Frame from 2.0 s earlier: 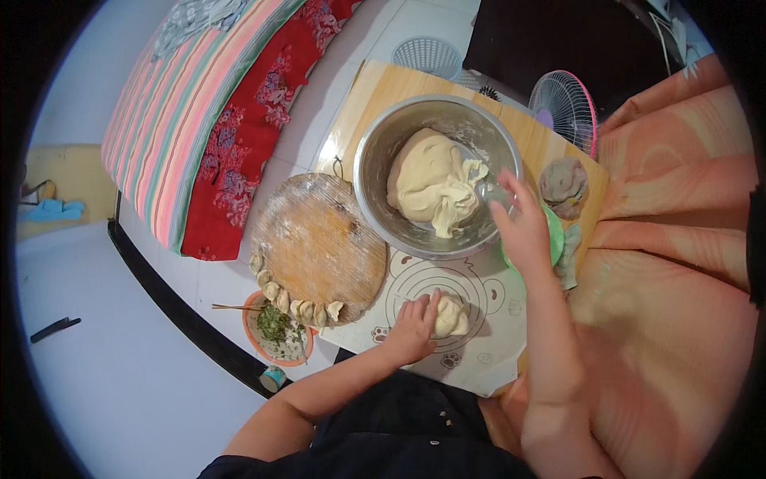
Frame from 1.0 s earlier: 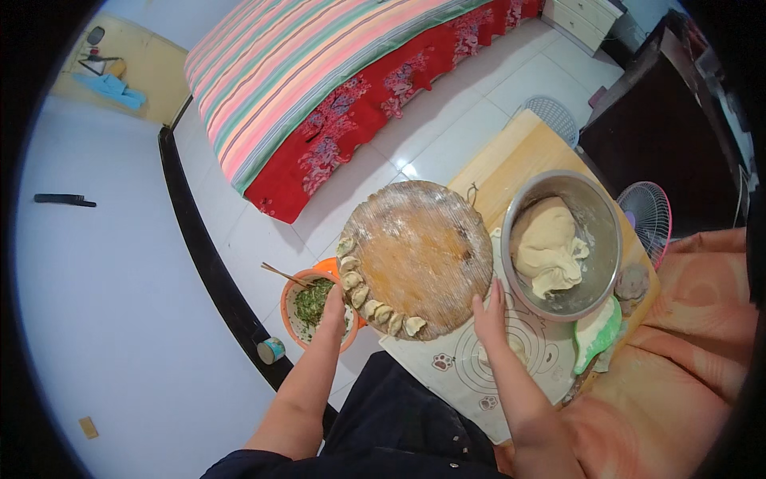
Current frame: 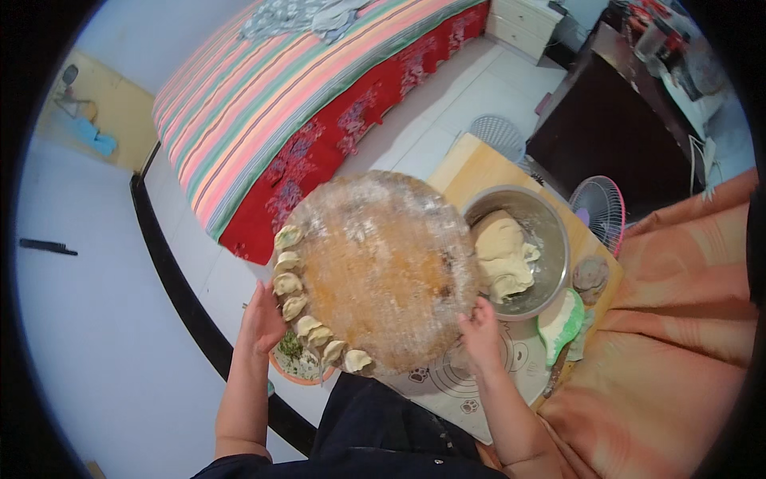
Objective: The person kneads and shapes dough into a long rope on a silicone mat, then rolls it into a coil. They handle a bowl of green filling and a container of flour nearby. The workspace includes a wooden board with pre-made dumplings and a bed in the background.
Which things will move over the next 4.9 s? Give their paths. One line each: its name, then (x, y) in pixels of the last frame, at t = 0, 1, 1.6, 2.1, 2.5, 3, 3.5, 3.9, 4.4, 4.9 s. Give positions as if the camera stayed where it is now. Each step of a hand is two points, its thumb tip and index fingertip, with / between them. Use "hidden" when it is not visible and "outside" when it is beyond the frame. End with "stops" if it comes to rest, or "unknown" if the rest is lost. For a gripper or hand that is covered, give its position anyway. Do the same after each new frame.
round wooden board with dumplings: (377, 272) (504, 248) (481, 195) stops
piece of pale dough: (476, 359) (476, 359) (476, 359) (470, 354) (441, 378) (403, 334) (475, 359) (474, 349) (448, 332) (434, 334)
left hand: (260, 277)/(290, 270) (433, 186)/(445, 201) (396, 164)/(399, 176) (436, 349)/(443, 321) (425, 384)/(440, 362) (391, 357)/(390, 344) (453, 382)/(461, 358) (458, 357)/(469, 330) (430, 338)/(430, 302) (423, 338)/(409, 313)
right hand: (458, 315)/(472, 296) (542, 304)/(546, 297) (523, 245)/(526, 244) (469, 368)/(490, 348) (437, 392)/(447, 375) (490, 371)/(500, 357) (475, 386)/(495, 359) (476, 355)/(483, 336) (490, 357)/(500, 337) (550, 320)/(554, 307)

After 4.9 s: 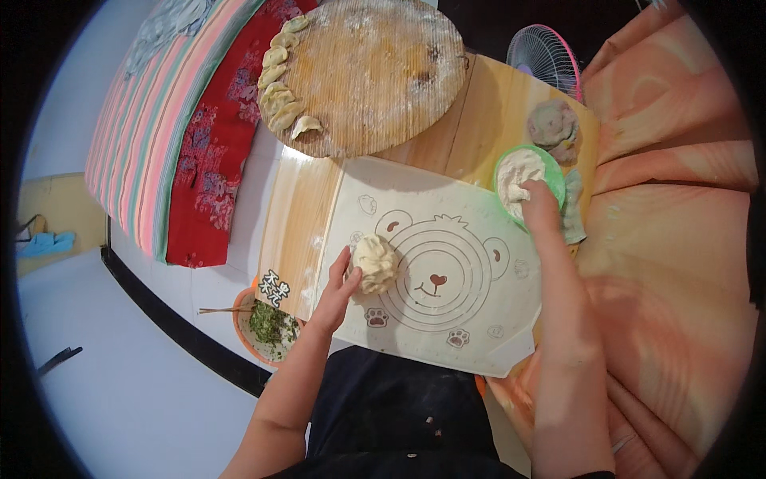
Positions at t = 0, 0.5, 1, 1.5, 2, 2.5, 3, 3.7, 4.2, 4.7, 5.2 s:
piece of pale dough: (373, 263) (350, 271) (351, 283) (336, 289) (327, 292) (321, 291) (340, 295) (384, 269) (414, 299) (433, 239) (412, 315)
left hand: (362, 273)/(343, 249) (347, 279)/(338, 255) (348, 287)/(337, 265) (331, 293)/(322, 273) (320, 297)/(314, 278) (313, 294)/(308, 275) (334, 296)/(325, 275) (370, 267)/(341, 235) (408, 311)/(409, 284) (428, 251)/(421, 221) (401, 321)/(418, 297)
right hand: (524, 200)/(524, 182) (440, 284)/(462, 254) (432, 263)/(448, 232) (461, 278)/(476, 247) (394, 290)/(392, 254) (371, 324)/(369, 291) (425, 337)/(434, 303) (395, 280)/(408, 246) (427, 320)/(436, 295) (443, 252)/(444, 235) (421, 335)/(415, 319)

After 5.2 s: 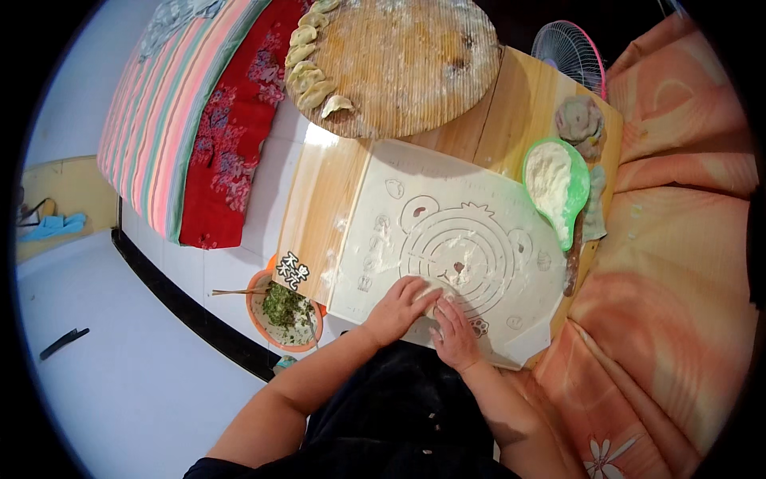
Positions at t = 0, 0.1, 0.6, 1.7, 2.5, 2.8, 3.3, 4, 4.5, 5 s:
piece of pale dough: (433, 302) (439, 299) (466, 262) (391, 273) (411, 248) (411, 227) (412, 233) (409, 250) (406, 228) (394, 281)
left hand: (421, 308)/(441, 284) (426, 294)/(444, 272) (459, 299)/(475, 274) (388, 280)/(384, 253) (393, 254)/(398, 226) (394, 231)/(395, 205) (395, 218)/(392, 209) (398, 253)/(399, 235) (392, 242)/(396, 220) (391, 300)/(398, 289)
right hand: (440, 323)/(436, 306) (447, 305)/(447, 287) (475, 306)/(479, 287) (389, 286)/(392, 256) (418, 265)/(420, 232) (424, 243)/(426, 212) (424, 248)/(426, 215) (411, 264)/(418, 239) (418, 245)/(412, 216) (422, 294)/(406, 275)

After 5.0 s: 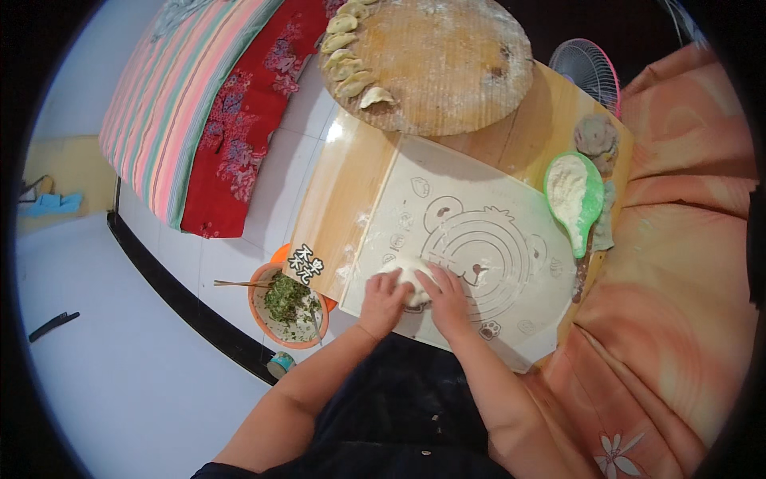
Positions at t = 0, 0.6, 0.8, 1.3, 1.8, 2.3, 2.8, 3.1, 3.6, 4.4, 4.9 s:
piece of pale dough: (409, 280) (505, 256) (495, 285) (449, 318) (500, 311) (552, 341) (547, 325) (572, 338) (562, 358) (566, 392) (591, 438)
left hand: (405, 300)/(414, 289) (492, 264)/(496, 241) (487, 293)/(491, 256) (457, 324)/(455, 278) (482, 336)/(482, 268) (559, 334)/(560, 243) (545, 370)/(570, 298) (569, 341)/(582, 256) (593, 336)/(589, 277) (586, 373)/(572, 188) (596, 477)/(662, 389)
right hand: (437, 294)/(423, 274) (522, 267)/(523, 246) (530, 265)/(516, 255) (465, 325)/(492, 275) (502, 310)/(524, 267) (584, 423)/(611, 280) (548, 323)/(582, 262) (577, 425)/(658, 276) (569, 356)/(616, 283) (651, 425)/(710, 284) (595, 426)/(683, 348)

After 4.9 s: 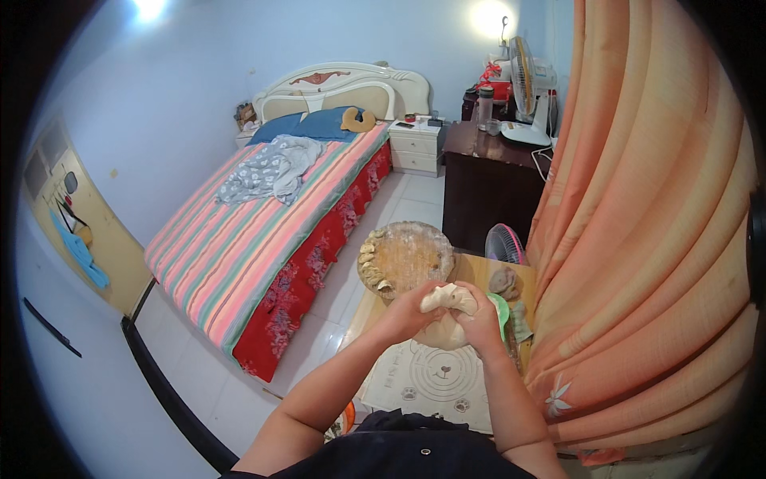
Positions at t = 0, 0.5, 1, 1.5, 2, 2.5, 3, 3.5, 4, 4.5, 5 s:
piece of pale dough: (446, 311) (448, 308) (444, 308) (449, 321) (441, 328) (456, 315) (431, 314) (471, 308) (439, 318) (439, 324) (436, 335)
left hand: (445, 308)/(443, 287) (444, 308)/(441, 284) (437, 311)/(431, 293) (423, 310)/(447, 302) (439, 298)/(445, 301) (446, 316)/(433, 286) (429, 292)/(433, 296) (460, 325)/(456, 302) (448, 309)/(454, 319) (417, 279)/(444, 295) (417, 298)/(435, 314)
right hand: (447, 311)/(455, 285) (449, 312)/(454, 289) (444, 317)/(448, 296) (469, 320)/(452, 304) (477, 313)/(439, 307) (458, 308)/(448, 307) (458, 315)/(449, 316) (469, 302)/(453, 306) (425, 352)/(438, 330) (477, 307)/(442, 307) (469, 313)/(453, 311)

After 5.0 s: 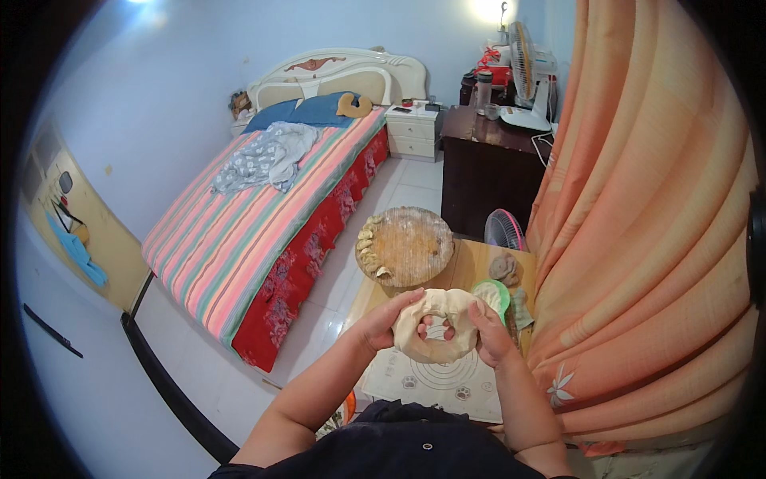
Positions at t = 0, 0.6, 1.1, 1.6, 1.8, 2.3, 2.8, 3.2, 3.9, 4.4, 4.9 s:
piece of pale dough: (437, 325) (432, 327) (433, 328) (423, 338) (424, 341) (422, 345) (435, 318) (452, 322) (451, 310) (451, 305) (440, 315)
left hand: (418, 286)/(435, 302) (423, 296)/(435, 304) (424, 301)/(436, 307) (413, 316)/(419, 323) (412, 322)/(418, 329) (406, 334)/(414, 335) (459, 333)/(451, 311) (439, 299)/(453, 315) (451, 332)/(449, 305) (451, 312)/(425, 294) (424, 284)/(454, 304)
right hand: (471, 301)/(454, 299) (457, 316)/(461, 307) (491, 309)/(484, 310) (509, 356)/(511, 353) (501, 334)/(498, 325) (484, 317)/(481, 311) (450, 306)/(437, 318) (440, 327)/(448, 319) (464, 296)/(446, 304) (460, 294)/(450, 296) (430, 324)/(430, 320)

